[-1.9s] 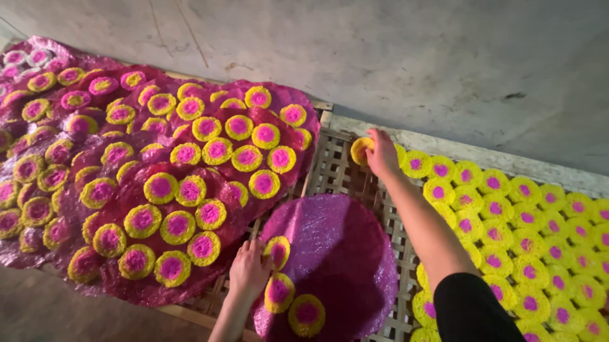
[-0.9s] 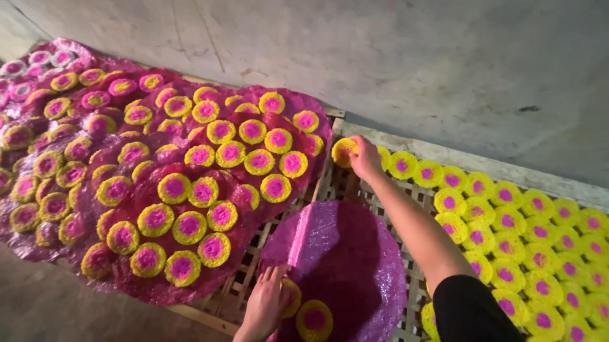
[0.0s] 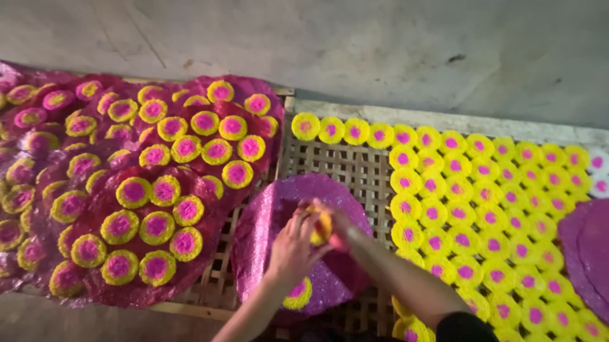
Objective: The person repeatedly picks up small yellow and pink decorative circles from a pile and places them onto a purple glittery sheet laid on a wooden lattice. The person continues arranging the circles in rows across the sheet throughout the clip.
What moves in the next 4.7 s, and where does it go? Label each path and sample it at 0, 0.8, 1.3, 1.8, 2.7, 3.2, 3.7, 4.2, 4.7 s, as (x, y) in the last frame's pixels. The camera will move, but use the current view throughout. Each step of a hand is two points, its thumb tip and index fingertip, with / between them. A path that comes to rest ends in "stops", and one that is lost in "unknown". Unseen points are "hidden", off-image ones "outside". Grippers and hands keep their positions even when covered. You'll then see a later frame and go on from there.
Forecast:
round purple glittery sheet: (303, 243) (303, 243) (303, 243) (309, 254) (456, 210) outside outside outside (580, 257)
yellow and pink disc: (321, 226) (376, 161) (382, 163) stops
yellow and pink disc: (296, 292) (301, 302) (338, 187) (356, 158) (361, 160) stops
yellow and pink disc: (187, 210) (187, 210) (187, 210) (187, 210) (187, 210) (187, 210) (187, 210) (205, 217) (317, 172)
left hand: (331, 244)/(314, 214) (305, 300)/(296, 292) (350, 224)/(339, 206) (333, 250)/(330, 232) (332, 256)/(325, 237) (323, 271)/(319, 251) (213, 245)/(196, 233) (208, 218)/(196, 214) (218, 200)/(206, 188)
right hand: (319, 204)/(306, 209) (378, 159)/(382, 142) (344, 183)/(341, 180) (364, 157)/(364, 138) (547, 211)/(544, 208) outside (447, 242)/(461, 227) (280, 237)/(277, 229) (318, 174)/(322, 170)

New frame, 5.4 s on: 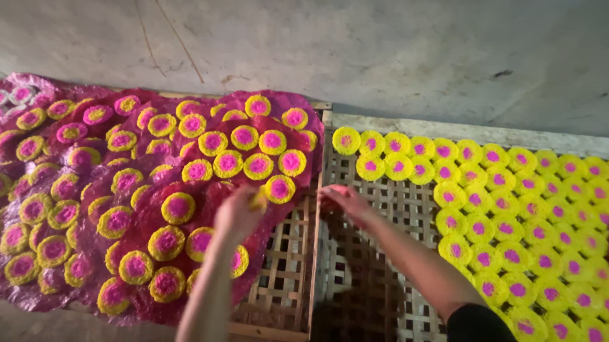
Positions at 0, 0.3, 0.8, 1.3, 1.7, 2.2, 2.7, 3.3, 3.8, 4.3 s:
round magenta glittery sheet: (188, 243) (188, 243) (188, 243) (188, 243) (188, 243) (188, 243) (197, 250) (236, 237) (343, 269) (351, 265)
yellow and pink disc: (257, 199) (328, 177) (338, 160) (348, 169) stops
yellow and pink disc: (178, 208) (178, 208) (175, 202) (343, 211) (424, 200) (436, 210) stops
yellow and pink disc: (238, 260) (238, 260) (238, 260) (238, 260) (238, 260) (287, 269) (426, 228) (435, 233) stops
yellow and pink disc: (202, 244) (202, 244) (202, 244) (202, 244) (202, 244) (202, 244) (202, 244) (246, 245) (342, 261) (344, 255)
yellow and pink disc: (167, 242) (167, 242) (167, 242) (167, 242) (167, 242) (167, 242) (167, 242) (222, 244) (312, 247) (313, 242)
yellow and pink disc: (167, 284) (167, 284) (167, 284) (167, 284) (167, 284) (167, 284) (167, 284) (226, 289) (310, 294) (310, 294)
yellow and pink disc: (136, 267) (136, 267) (136, 267) (136, 267) (136, 267) (136, 267) (136, 267) (194, 266) (283, 253) (283, 253)
left hand: (264, 208)/(257, 196) (258, 194)/(252, 181) (174, 207)/(161, 206) (291, 235)/(284, 216) (219, 254)/(217, 236) (294, 279)/(289, 269) (269, 252)/(247, 234) (260, 252)/(268, 248) (387, 277)/(382, 264) (320, 250)/(310, 234)
right hand: (333, 186)/(326, 184) (329, 173)/(326, 161) (342, 161)/(341, 141) (352, 207)/(350, 198) (422, 197)/(430, 184) (346, 259)/(337, 254) (424, 225)/(433, 214) (442, 258)/(453, 246) (411, 287)/(413, 273) (333, 264)/(335, 252)

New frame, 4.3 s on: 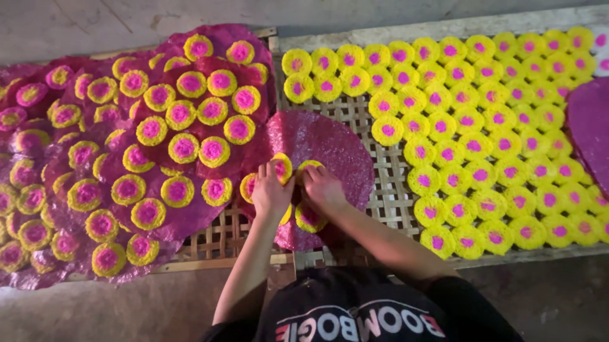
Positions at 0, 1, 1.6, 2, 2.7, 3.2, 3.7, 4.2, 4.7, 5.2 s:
yellow and pink disc: (310, 173) (388, 159) (400, 154) stops
yellow and pink disc: (280, 169) (366, 158) (384, 183) (402, 180) stops
yellow and pink disc: (283, 212) (283, 212) (283, 212) (278, 198) (401, 203) (411, 202) (411, 211) stops
yellow and pink disc: (310, 216) (310, 216) (310, 216) (310, 216) (281, 204) (290, 208) (404, 244) (413, 234) (410, 247) (410, 247)
yellow and pink disc: (251, 188) (251, 188) (251, 188) (251, 188) (251, 188) (251, 188) (251, 188) (259, 188) (380, 148) (358, 104)
left hand: (289, 176)/(276, 163) (357, 156)/(361, 153) (368, 182)/(364, 170) (313, 215)/(305, 199) (274, 216)/(276, 190) (290, 215)/(286, 203) (317, 200)/(314, 187) (263, 195)/(252, 179) (341, 241)/(332, 205) (321, 234)/(319, 224)
right hand: (305, 186)/(304, 175) (395, 157)/(397, 151) (386, 186)/(398, 169) (369, 209)/(371, 197) (404, 212)/(408, 195) (402, 218)/(406, 203) (403, 248)/(410, 234) (407, 231)/(417, 218) (376, 152)/(375, 145) (362, 103)/(366, 87)

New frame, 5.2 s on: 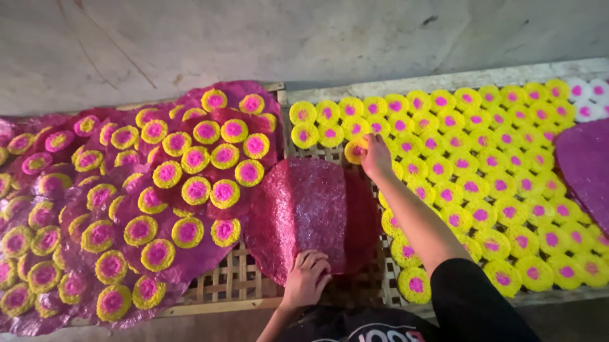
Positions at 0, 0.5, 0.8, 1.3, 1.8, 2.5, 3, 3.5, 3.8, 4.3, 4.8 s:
round magenta glittery sheet: (309, 221) (319, 224) (355, 228) outside (593, 174) stops
round crimson glittery sheet: (211, 163) (211, 163) (211, 163) (211, 163) (211, 163) (232, 160) (241, 210) (240, 221) stops
yellow and pink disc: (358, 150) (372, 152) stops
yellow and pink disc: (234, 130) (234, 130) (234, 130) (234, 130) (234, 130) (234, 130) (265, 183) (276, 189) (317, 183) (346, 156) (349, 157)
yellow and pink disc: (207, 132) (207, 132) (207, 132) (207, 132) (207, 132) (207, 132) (234, 174) (241, 179) (241, 179) (241, 179) (316, 175)
yellow and pink disc: (177, 143) (177, 143) (177, 143) (177, 143) (177, 143) (177, 143) (199, 182) (206, 183) stops
yellow and pink disc: (255, 145) (255, 145) (255, 145) (255, 145) (255, 145) (255, 145) (282, 207) (287, 217) stops
yellow and pink disc: (225, 156) (225, 156) (225, 156) (225, 156) (225, 156) (225, 156) (246, 210) (252, 216) stops
yellow and pink disc: (248, 172) (248, 172) (248, 172) (248, 172) (248, 172) (248, 172) (269, 236) (273, 245) stops
yellow and pink disc: (225, 193) (225, 193) (225, 193) (225, 193) (225, 193) (225, 193) (240, 247) (241, 256) stops
yellow and pink disc: (195, 160) (195, 160) (195, 160) (195, 160) (195, 160) (195, 160) (218, 205) (222, 211) stops
yellow and pink disc: (167, 174) (167, 174) (167, 174) (167, 174) (167, 174) (167, 174) (187, 213) stops
yellow and pink disc: (196, 190) (196, 190) (196, 190) (196, 190) (196, 190) (196, 190) (208, 239) (211, 245) stops
left hand: (330, 278)/(327, 267) (337, 273)/(335, 264) (366, 288)/(367, 275) (382, 274)/(376, 257) (304, 249)/(292, 234) (267, 203)/(261, 189) (256, 254)/(254, 241) (279, 189)/(267, 176) (314, 194)/(303, 183) (235, 184)/(222, 174) (298, 184)/(291, 175)
right hand: (362, 149)/(365, 134) (360, 192)/(374, 178) (398, 195)/(395, 178) outside outside (365, 214)/(363, 197) (366, 221)/(363, 206) (322, 214)/(316, 207) (325, 180)/(319, 177) (350, 155)/(352, 141) (318, 166)/(316, 166)

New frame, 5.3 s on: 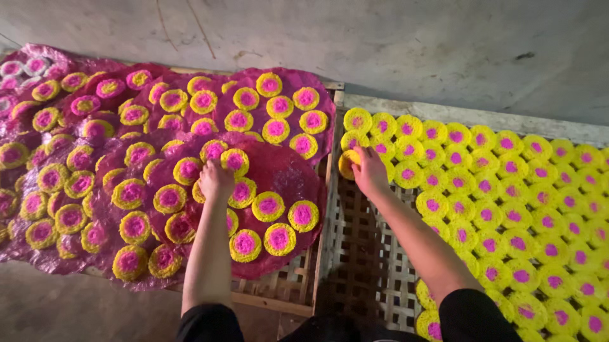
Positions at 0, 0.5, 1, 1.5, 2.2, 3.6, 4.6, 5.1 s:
yellow and pink disc: (350, 163) (365, 163) stops
yellow and pink disc: (234, 162) (354, 191) (411, 201) (420, 197) stops
yellow and pink disc: (303, 216) (303, 216) (309, 213) (377, 232) (411, 224) (418, 222) stops
yellow and pink disc: (267, 206) (267, 206) (267, 206) (267, 206) (285, 208) (412, 248) stops
yellow and pink disc: (279, 238) (279, 238) (279, 238) (279, 238) (279, 238) (292, 235) (422, 281) (412, 280)
yellow and pink disc: (245, 245) (245, 245) (245, 245) (245, 245) (245, 245) (245, 245) (270, 245) (408, 315)
left hand: (229, 168)/(214, 162) (343, 207)/(341, 193) (298, 210)/(296, 198) (364, 248)/(360, 226) (281, 205)/(275, 199) (293, 231)/(285, 220) (266, 243)/(257, 235) (397, 312)/(400, 295)
right hand: (354, 165)/(356, 145) (361, 192)/(358, 181) (411, 199)/(416, 183) (388, 232)/(382, 226) (411, 223)/(422, 206) (358, 274)/(361, 257) (428, 283)/(442, 263) (406, 327)/(406, 310)

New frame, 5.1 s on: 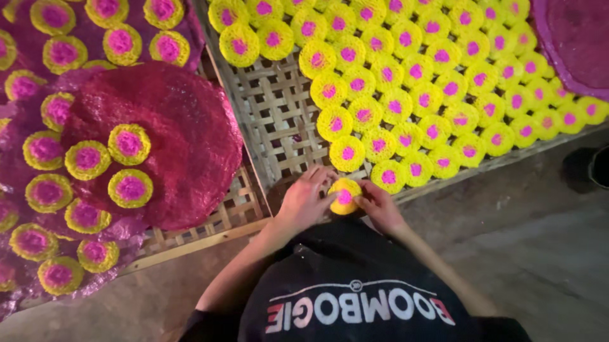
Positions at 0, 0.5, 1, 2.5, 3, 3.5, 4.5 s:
round crimson glittery sheet: (154, 145) (154, 145) (154, 145) (154, 145) (154, 145) (154, 145) (147, 159)
yellow and pink disc: (344, 196) (355, 186) (350, 195) stops
yellow and pink disc: (128, 144) (128, 144) (137, 139) (287, 87) (289, 80) stops
yellow and pink disc: (88, 160) (88, 160) (88, 160) (113, 161) (293, 119) (299, 114) (301, 106)
yellow and pink disc: (130, 188) (130, 188) (130, 188) (130, 188) (121, 199) (175, 183) (305, 135)
left hand: (337, 196)/(335, 179) (343, 190)/(344, 174) (135, 137)/(112, 136) (119, 160)/(111, 163) (164, 184)/(136, 171) (191, 191)/(181, 183) (213, 165)/(207, 158)
right hand: (355, 199)/(352, 185) (362, 192)/(366, 172) (328, 175)/(327, 157) (274, 99)/(273, 82) (298, 119)/(299, 107) (291, 134)/(290, 118) (299, 137)/(297, 114)

